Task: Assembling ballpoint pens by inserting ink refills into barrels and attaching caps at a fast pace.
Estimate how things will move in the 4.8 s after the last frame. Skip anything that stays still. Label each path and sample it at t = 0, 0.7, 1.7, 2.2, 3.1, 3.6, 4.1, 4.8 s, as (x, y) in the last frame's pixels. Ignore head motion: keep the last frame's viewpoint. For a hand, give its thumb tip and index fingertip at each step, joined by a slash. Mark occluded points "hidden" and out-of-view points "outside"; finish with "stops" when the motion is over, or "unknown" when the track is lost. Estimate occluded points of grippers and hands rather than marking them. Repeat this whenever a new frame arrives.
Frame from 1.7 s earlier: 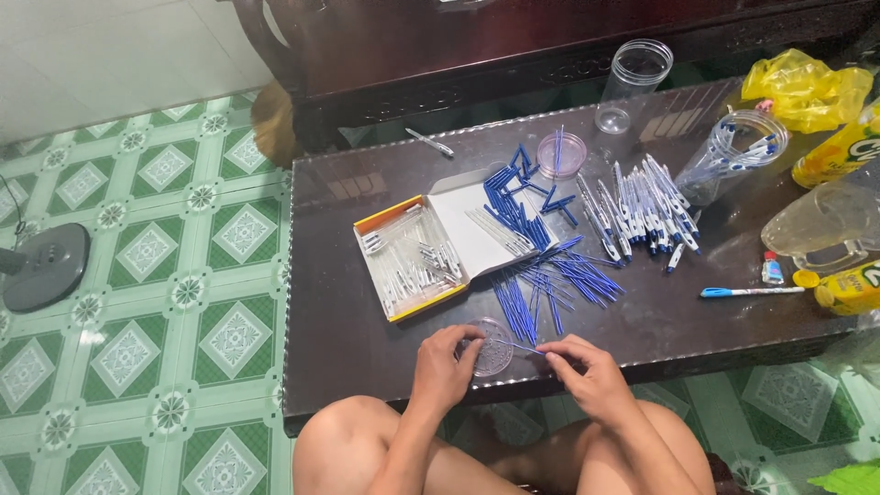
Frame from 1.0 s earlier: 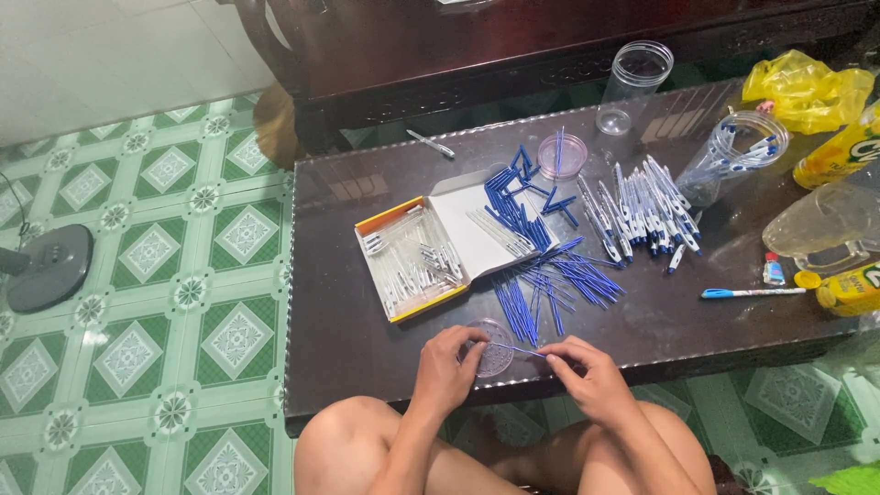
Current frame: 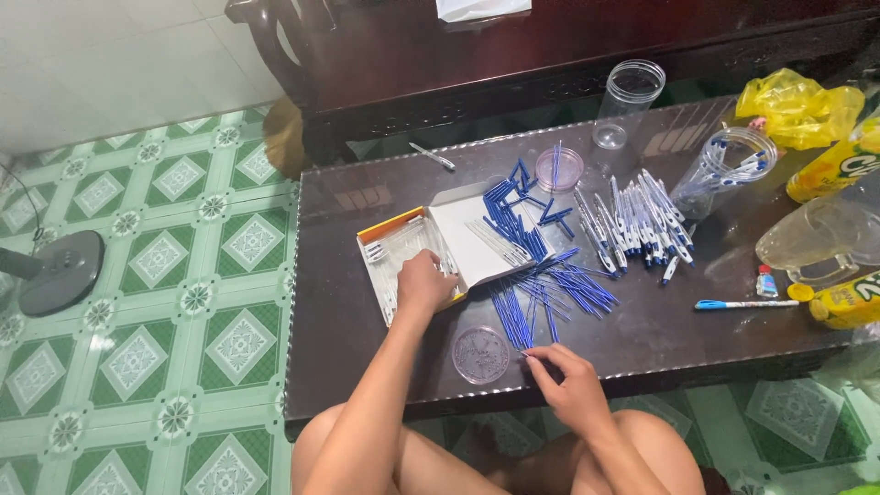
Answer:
blue ink refill: (531, 356) (512, 371) (527, 371) (503, 352) (477, 330) (488, 342) stops
clear pen barrel with white clip: hidden (460, 345) (471, 346) (448, 336) (419, 326) (437, 330) stops
left hand: (454, 279)/(437, 265) (479, 351)/(478, 353) (499, 356)/(496, 353) (474, 342)/(472, 336) (446, 326)/(443, 321) (459, 333)/(456, 328) stops
right hand: (531, 360)/(524, 356) (514, 375)/(512, 377) (515, 370)/(520, 377) (518, 371)/(514, 367) (537, 254)/(540, 256) (531, 366)/(528, 358) (524, 356)/(527, 353) (520, 358)/(520, 357)

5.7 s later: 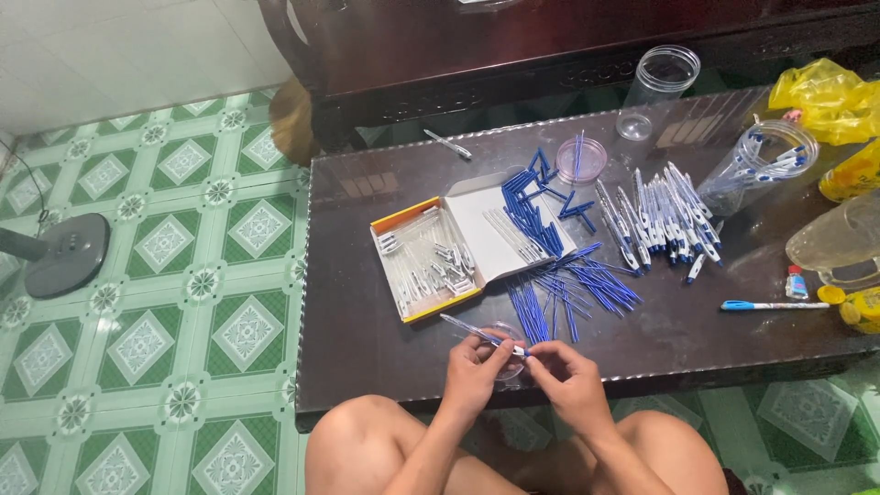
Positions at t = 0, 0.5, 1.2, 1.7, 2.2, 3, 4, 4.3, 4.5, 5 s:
clear pen barrel with white clip: (483, 334) (673, 263) hidden hidden hidden hidden hidden hidden hidden hidden
blue ink refill: hidden hidden hidden (571, 314) (574, 317) (521, 348) (532, 347) (542, 347) (544, 345) (522, 350)
blue ink refill: hidden hidden hidden hidden (556, 315) (566, 329) stops
left hand: (511, 342)/(510, 340) (500, 334)/(498, 321) (498, 357)/(497, 347) (498, 341)/(494, 338) (491, 337)/(490, 331) (492, 328)/(498, 328) (526, 344)/(524, 339) (445, 292)/(452, 276) (433, 272)/(445, 270) (481, 327)/(472, 325)
right hand: (528, 361)/(526, 358) (677, 272)/(680, 273) (574, 324)/(578, 324) (579, 332)/(581, 326) (585, 336)/(587, 331) (540, 367)/(530, 350) (536, 359)/(530, 346) (542, 355)/(536, 346) (544, 352)/(537, 345) (530, 364)/(524, 356)

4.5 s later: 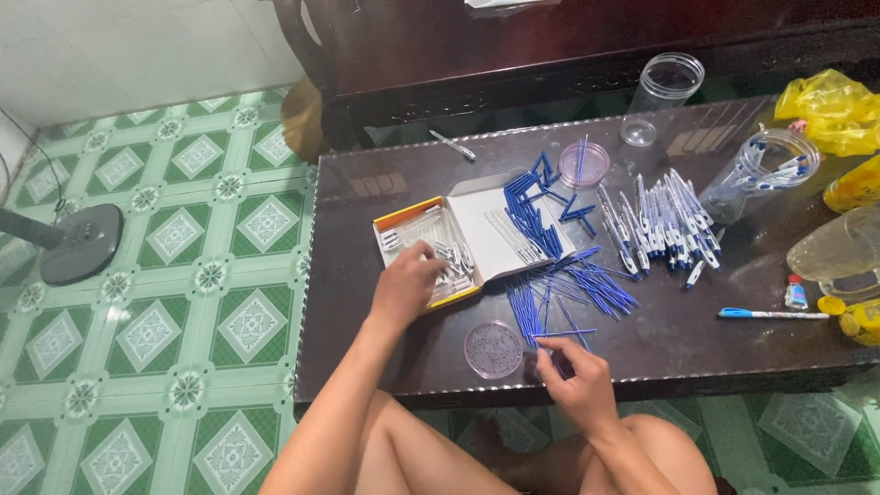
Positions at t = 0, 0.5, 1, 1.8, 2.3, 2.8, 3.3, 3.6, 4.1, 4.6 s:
blue ink refill: (542, 348) (519, 353) (532, 370) (491, 335) (486, 330) (499, 345) (501, 341) (502, 340) hidden hidden
clear pen barrel with white clip: hidden (471, 323) (486, 330) (447, 315) (428, 310) (453, 316) (453, 315) (452, 315) (477, 324) (482, 324)
blue pen end piece: hidden hidden hidden hidden hidden (544, 358) (539, 347) (535, 347) (518, 350) (525, 354)
left hand: (434, 273)/(445, 271) (479, 329)/(471, 326) (507, 344)/(509, 339) (458, 319)/(455, 312) (452, 316)/(450, 309) (466, 322)/(467, 315) (467, 321)/(466, 314) (468, 321)/(465, 313) (496, 333)/(498, 328) (506, 340)/(508, 331)
right hand: (541, 355)/(535, 348) (527, 366)/(521, 359) (524, 368)/(524, 367) (563, 246)/(564, 241) (557, 238)/(555, 240) (544, 361)/(544, 355) (538, 353)/(546, 350) (533, 353)/(545, 352) (520, 355)/(514, 350) (525, 354)/(520, 364)

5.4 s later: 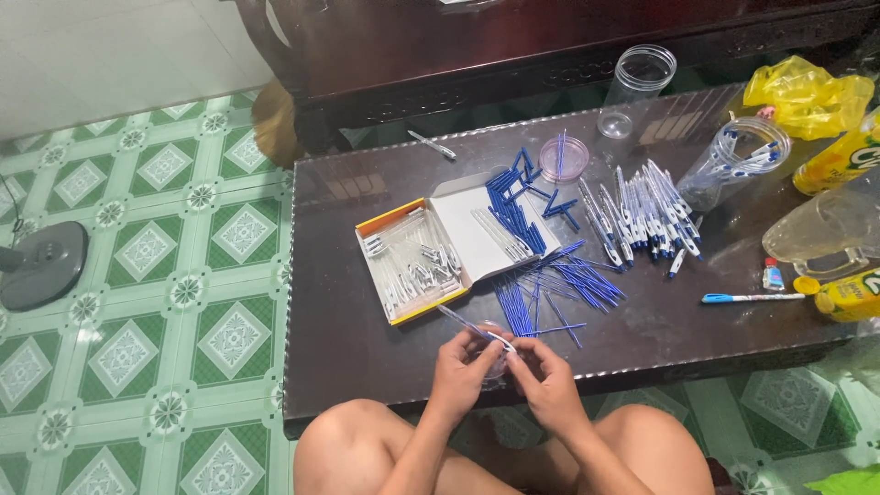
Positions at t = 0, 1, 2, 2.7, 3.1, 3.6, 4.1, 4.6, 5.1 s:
blue ink refill: (554, 329) (543, 338) (512, 346) (510, 353) (520, 341) (520, 338) (510, 345) (516, 349) (518, 349)
clear pen barrel with white clip: hidden hidden hidden hidden hidden (419, 309) (448, 328) (460, 340) (455, 340)
left hand: (500, 343)/(501, 333) (467, 346)/(476, 339) (480, 349)/(482, 343) (502, 356)/(503, 344) (415, 276)/(425, 267) (410, 315)/(414, 314) (479, 333)/(475, 331) (496, 346)/(491, 342) (495, 345)/(486, 342)
right hand: (510, 356)/(504, 351) (548, 341)/(547, 335) (528, 355)/(525, 350) (516, 361)/(510, 353) (524, 347)/(519, 347) (523, 346)/(519, 342) (519, 351)/(515, 346) (515, 355)/(513, 352) (541, 332)/(532, 333)

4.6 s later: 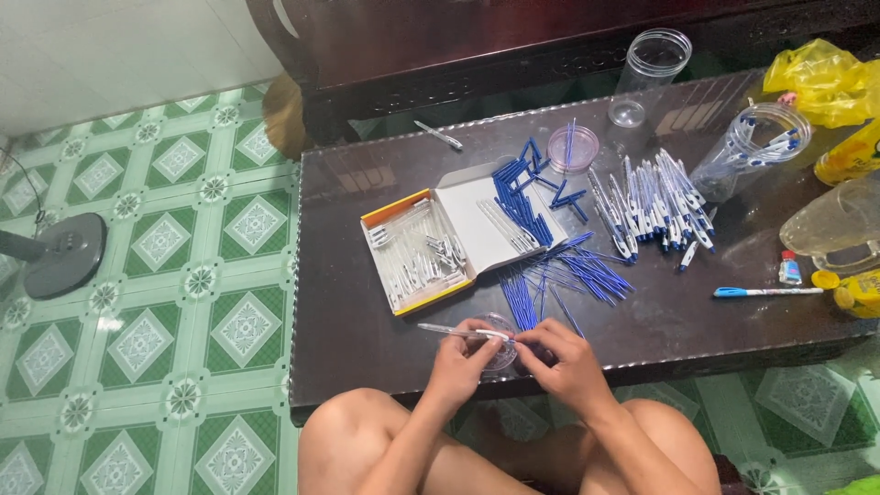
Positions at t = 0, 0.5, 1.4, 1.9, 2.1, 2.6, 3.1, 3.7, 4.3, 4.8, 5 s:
blue ink refill: (518, 341) (521, 342) (482, 316) (501, 331) (500, 332) (503, 332) hidden hidden hidden hidden hidden
clear pen barrel with white clip: (463, 331) (458, 331) (421, 318) (439, 321) (439, 321) (443, 323) (457, 327) (613, 255) hidden hidden hidden
blue pen end piece: hidden hidden hidden (555, 329) (539, 332) (535, 336) (512, 334) hidden hidden hidden hidden
blue ink refill: (568, 312) (568, 312) (568, 312) (568, 312) (568, 312) (568, 312) (568, 312) (568, 312) (568, 312) (554, 313) (532, 339)
left hand: (499, 338)/(495, 334) (498, 337)/(489, 334) (458, 312)/(452, 313) (473, 322)/(468, 324) (475, 323)/(468, 324) (480, 325)/(473, 325) (492, 332)/(489, 329) (487, 327)/(489, 318) (481, 334)/(483, 326) stops
right hand: (517, 347)/(516, 344) (545, 324)/(536, 325) (551, 238)/(558, 244) (550, 335)/(555, 329) (534, 338)/(534, 333) (527, 341)/(528, 336) (525, 340)/(519, 339) (629, 273)/(641, 272) (566, 310)/(576, 306) (565, 329)/(568, 328) (552, 348)/(540, 338)

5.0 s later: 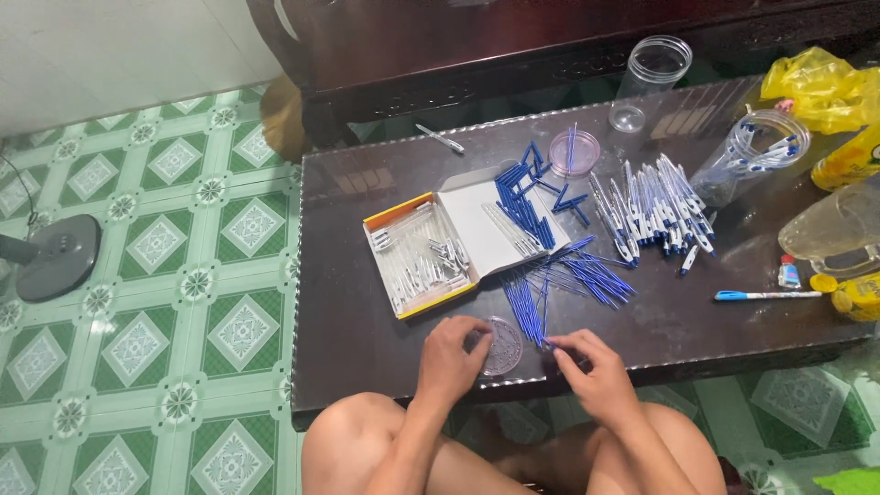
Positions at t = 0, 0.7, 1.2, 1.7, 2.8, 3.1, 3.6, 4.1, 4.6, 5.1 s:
blue ink refill: (539, 342) (523, 341) (511, 352) (532, 345) (526, 347) (526, 349) (523, 351) (527, 362) (522, 347) (488, 327)
clear pen barrel with white clip: hidden hidden hidden hidden (451, 331) (462, 338) (458, 337) (468, 349) (456, 341) (432, 335)
left hand: (489, 337)/(490, 332) (496, 344)/(497, 340) (513, 358)/(507, 347) (432, 277)/(448, 263) (485, 333)/(478, 329) (499, 344)/(492, 341) (495, 344)/(490, 343) (504, 356)/(495, 352) (493, 343)/(484, 345) (470, 330)/(464, 333)
right hand: (557, 351)/(545, 341) (545, 349)/(534, 346) (519, 365)/(511, 357) (528, 352)/(521, 346) (526, 355)/(518, 350) (524, 356)/(517, 351) (523, 359)/(516, 354) (528, 364)/(526, 359) (547, 327)/(539, 322) (547, 240)/(555, 241)

